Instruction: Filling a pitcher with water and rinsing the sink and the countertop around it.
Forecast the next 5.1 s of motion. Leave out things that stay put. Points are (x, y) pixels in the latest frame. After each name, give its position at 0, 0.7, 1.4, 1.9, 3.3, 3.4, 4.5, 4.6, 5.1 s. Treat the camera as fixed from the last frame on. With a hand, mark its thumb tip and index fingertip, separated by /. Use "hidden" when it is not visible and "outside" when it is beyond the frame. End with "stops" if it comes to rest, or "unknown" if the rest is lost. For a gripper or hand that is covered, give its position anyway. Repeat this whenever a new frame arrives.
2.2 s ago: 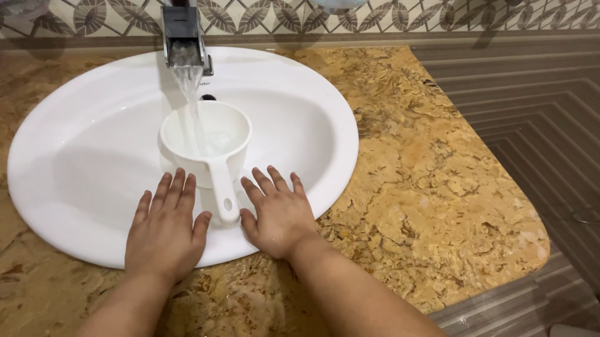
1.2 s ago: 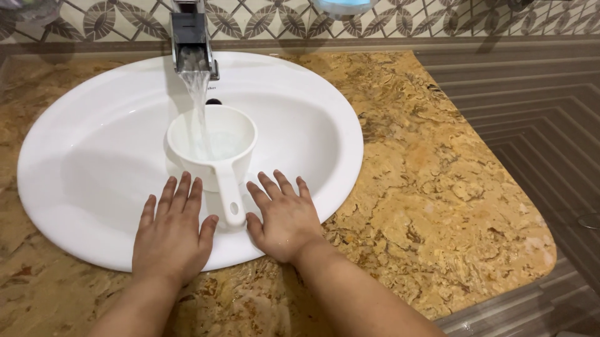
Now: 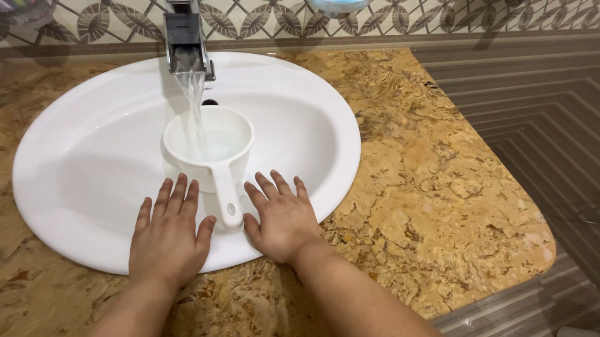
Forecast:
left hand: (211, 218)/(194, 181) (211, 218)/(193, 182) (211, 218)/(193, 182) (212, 218)/(193, 182) (212, 218)/(194, 182) (212, 218)/(193, 182) (209, 218)/(190, 179) (208, 219)/(188, 180) (207, 225)/(180, 194)

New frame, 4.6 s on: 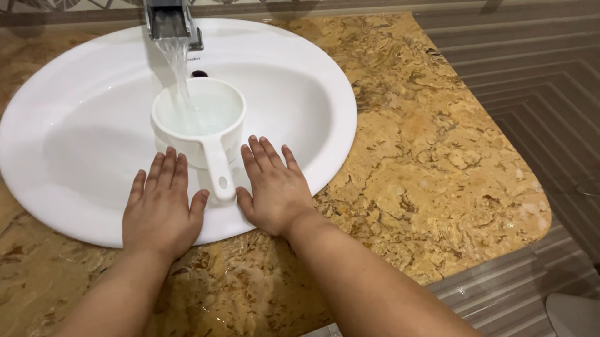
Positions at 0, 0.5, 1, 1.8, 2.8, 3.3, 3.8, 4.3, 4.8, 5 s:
white plastic pitcher with handle: (200, 123) (200, 123) (200, 123) (200, 123) (200, 123) (200, 123) (200, 123) (200, 123) (184, 114) (186, 116)
left hand: (203, 191)/(181, 153) (202, 197)/(173, 167) (202, 204)/(176, 170) (203, 203)/(184, 169) (191, 141)/(164, 105) (119, 20)/outside (137, 59)/(127, 4) (171, 135)/(155, 101) (171, 165)/(161, 137) (172, 162)/(161, 131)
right hand: (241, 191)/(246, 146) (246, 192)/(253, 155) (238, 196)/(250, 168) (237, 194)/(248, 168) (209, 132)/(219, 99) outside (134, 8)/outside (184, 123)/(229, 77) (185, 157)/(218, 118) (200, 155)/(205, 127)

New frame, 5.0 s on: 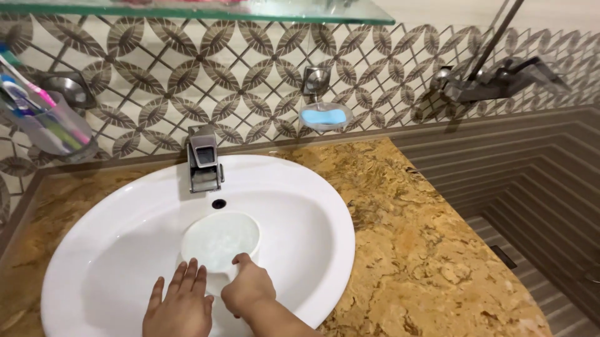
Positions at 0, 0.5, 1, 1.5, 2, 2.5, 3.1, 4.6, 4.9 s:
white plastic pitcher with handle: (220, 252) (265, 247) (357, 200) (354, 175) (322, 159) (335, 155) (372, 162) (449, 160) (465, 169)
left hand: (209, 299)/(199, 268) (241, 270)/(231, 237) (328, 209)/(310, 182) (304, 177)/(290, 160) (272, 169)/(261, 154) (284, 165)/(275, 150) (311, 180)/(305, 163) (371, 189)/(362, 168) (376, 184)/(363, 172)
right hand: (237, 296)/(237, 263) (289, 294)/(285, 256) (402, 235)/(375, 199) (394, 186)/(369, 167) (348, 156)/(349, 156) (359, 146)/(359, 146) (389, 146)/(392, 145) (478, 153)/(470, 135) (494, 161)/(487, 148)

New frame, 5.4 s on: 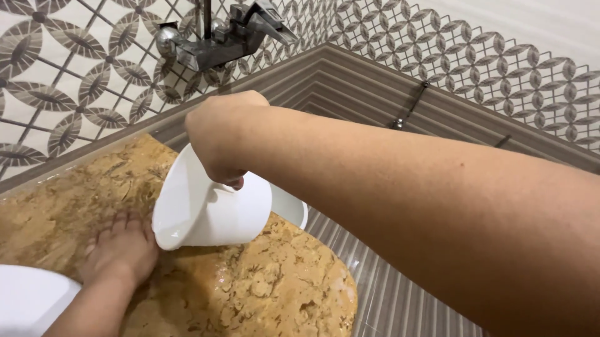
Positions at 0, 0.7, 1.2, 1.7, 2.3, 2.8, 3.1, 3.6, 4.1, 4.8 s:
white plastic pitcher with handle: (212, 201) (240, 243) (281, 301) outside outside outside outside outside outside outside
left hand: (147, 222)/(131, 209) (157, 257)/(133, 239) (169, 291)/(143, 272) (176, 328)/(146, 307) outside/(132, 331) outside outside outside outside outside
right hand: (241, 185)/(230, 159) (276, 211)/(252, 185) (321, 258)/(294, 233) (324, 277)/(303, 264) (307, 316)/(292, 298) outside outside outside outside outside

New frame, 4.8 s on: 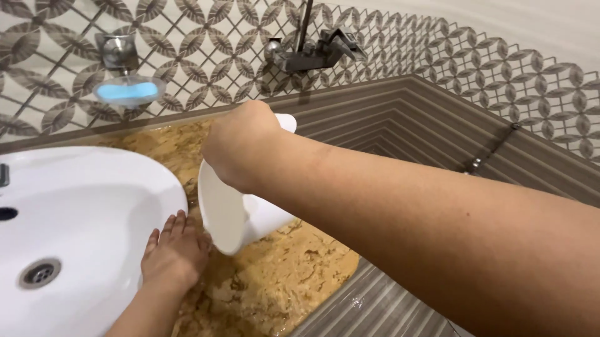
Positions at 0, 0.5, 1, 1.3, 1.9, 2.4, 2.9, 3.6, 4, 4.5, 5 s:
white plastic pitcher with handle: (240, 204) (245, 159) (233, 119) (229, 97) (230, 102) (211, 140) (139, 188) (18, 273) outside (13, 287) (5, 279)
left hand: (204, 235)/(188, 216) (226, 192)/(216, 176) (234, 159)/(222, 145) (236, 149)/(224, 135) (235, 160)/(223, 141) (202, 198)/(184, 175) (109, 251)/(76, 228) outside outside outside outside
right hand: (240, 166)/(238, 164) (250, 119)/(251, 122) (251, 95)/(257, 102) (260, 89)/(269, 95) (266, 100)/(277, 104) (261, 144)/(266, 146) (200, 200)/(197, 200) (71, 304)/(57, 294) outside outside/(6, 327) outside

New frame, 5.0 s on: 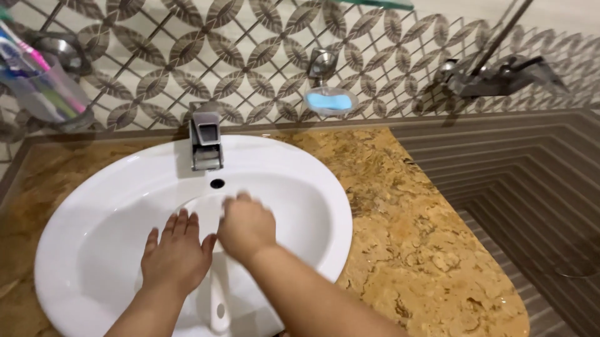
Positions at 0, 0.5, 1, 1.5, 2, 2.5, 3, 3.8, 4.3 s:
chrome faucet lever: (207, 128) (206, 126) (203, 123) (205, 105) (205, 105) (205, 105) hidden hidden hidden
left hand: (210, 237)/(191, 216) (201, 207)/(180, 187) (203, 197)/(182, 177) (207, 210)/(185, 188) (205, 281)/(176, 259) (222, 301)/(200, 273) (216, 293)/(197, 267) stops
right hand: (225, 222)/(228, 213) (208, 168)/(202, 161) (205, 157)/(197, 148) (214, 135)/(210, 108) (253, 275)/(263, 250) (251, 298)/(258, 269) (256, 291)/(262, 258) (253, 294)/(260, 259) (252, 293)/(258, 261)

